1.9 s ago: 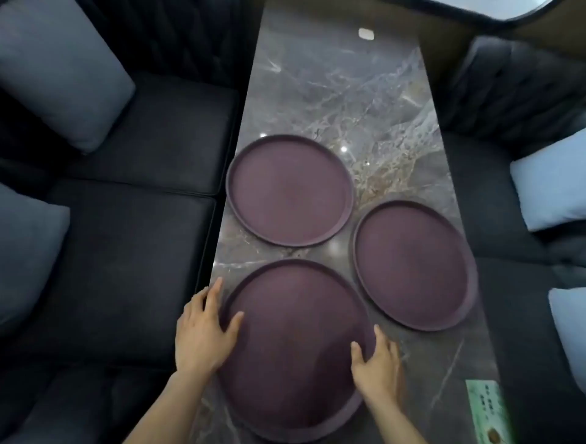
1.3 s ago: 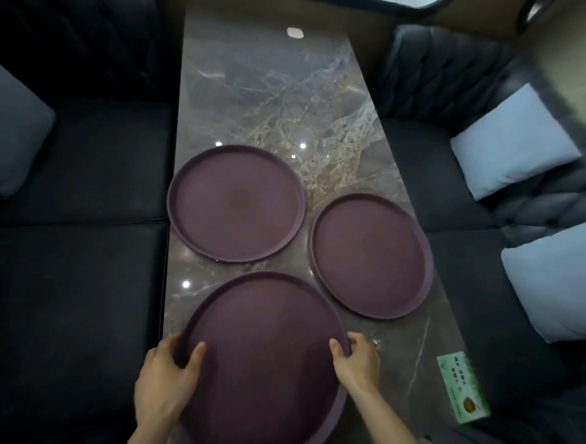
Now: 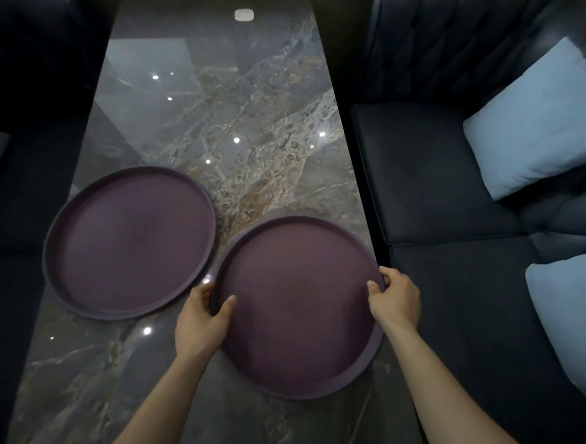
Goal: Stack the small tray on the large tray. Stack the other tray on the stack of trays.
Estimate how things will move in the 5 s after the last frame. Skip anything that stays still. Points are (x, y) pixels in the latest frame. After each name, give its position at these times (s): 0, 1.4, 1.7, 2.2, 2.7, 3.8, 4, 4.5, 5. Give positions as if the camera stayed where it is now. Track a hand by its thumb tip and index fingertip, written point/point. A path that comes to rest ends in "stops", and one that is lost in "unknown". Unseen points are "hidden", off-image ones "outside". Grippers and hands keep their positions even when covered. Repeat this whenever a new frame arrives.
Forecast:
round purple tray: (298, 306) (260, 363) (229, 391) (252, 375) (252, 375) hidden hidden hidden hidden
round purple tray: (130, 242) (130, 242) (130, 242) (130, 242) (130, 243) (172, 410) outside (182, 442) (182, 428)
left hand: (235, 296)/(213, 284) (164, 394)/(153, 381) (108, 435)/(96, 421) (34, 321)/(37, 320) (53, 247)/(42, 243) (63, 412)/(58, 389) outside/(72, 433) outside/(77, 425) (82, 435)/(77, 418)
right hand: (371, 280)/(383, 267) (343, 361)/(346, 350) (297, 398)/(299, 387) (245, 291)/(254, 289) (195, 227)/(215, 220) (284, 388)/(293, 380) (293, 425)/(301, 413) (289, 420)/(296, 403) (291, 411)/(295, 393)

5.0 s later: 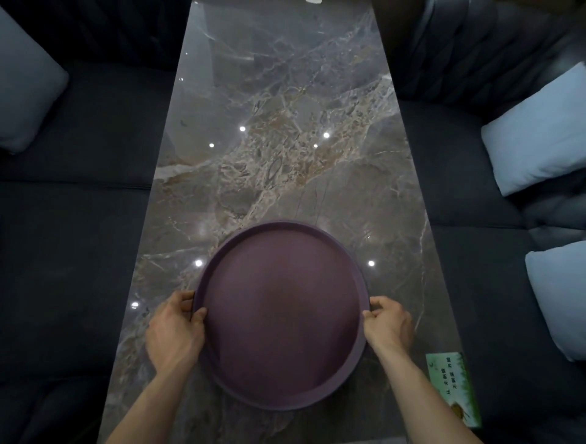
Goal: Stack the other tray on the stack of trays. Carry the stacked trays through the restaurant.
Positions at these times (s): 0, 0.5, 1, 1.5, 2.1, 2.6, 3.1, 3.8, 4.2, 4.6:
round purple tray: (282, 314) (281, 315) (280, 310) (280, 308) (279, 306) (282, 305) (280, 304) (310, 114) outside (402, 32)
left hand: (202, 309)/(195, 296) (202, 310)/(194, 305) (201, 316)/(194, 312) (200, 314)/(192, 309) (198, 313)/(191, 309) (201, 310)/(191, 306) (205, 297)/(198, 288) (172, 86)/(157, 68) outside unknown
right hand: (370, 310)/(370, 300) (367, 313)/(368, 303) (364, 321)/(368, 316) (366, 319)/(368, 316) (367, 316)/(370, 313) (365, 314)/(368, 314) (353, 307)/(361, 301) (439, 123)/(453, 114) outside outside

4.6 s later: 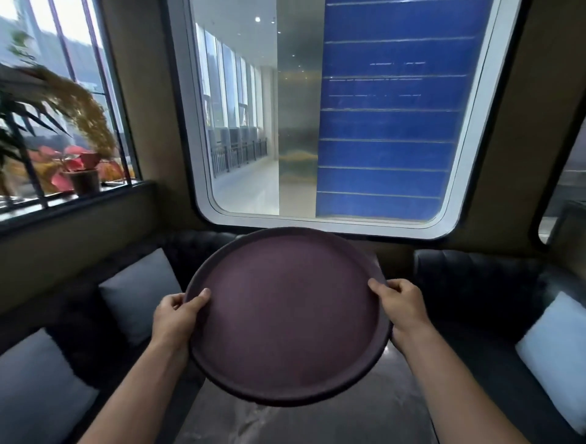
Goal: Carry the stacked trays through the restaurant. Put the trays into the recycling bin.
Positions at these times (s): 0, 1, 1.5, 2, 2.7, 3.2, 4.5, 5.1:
right hand: (367, 283)/(374, 286) outside unknown

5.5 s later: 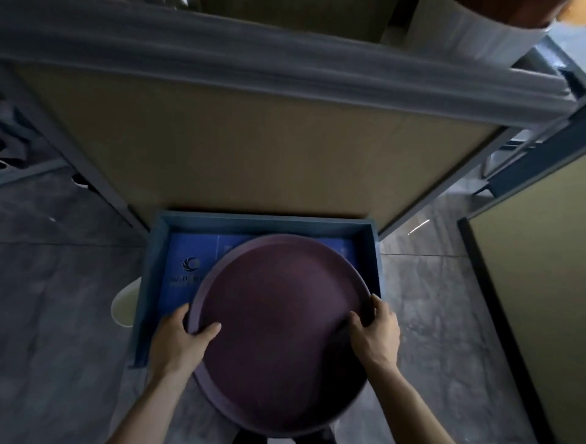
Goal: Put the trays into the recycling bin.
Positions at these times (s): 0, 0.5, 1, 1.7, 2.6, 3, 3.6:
round purple tray: (281, 334) (277, 319) stops
left hand: (221, 324)/(194, 307) (223, 311)/(193, 297) (225, 317)/(196, 300) (236, 318)/(199, 308) (275, 356)/(255, 287) stops
right hand: (350, 315)/(372, 297) (337, 305)/(356, 291) (338, 306)/(358, 294) (324, 326)/(353, 290) (298, 357)/(307, 290) (297, 357)/(308, 290) (295, 349)/(310, 291)

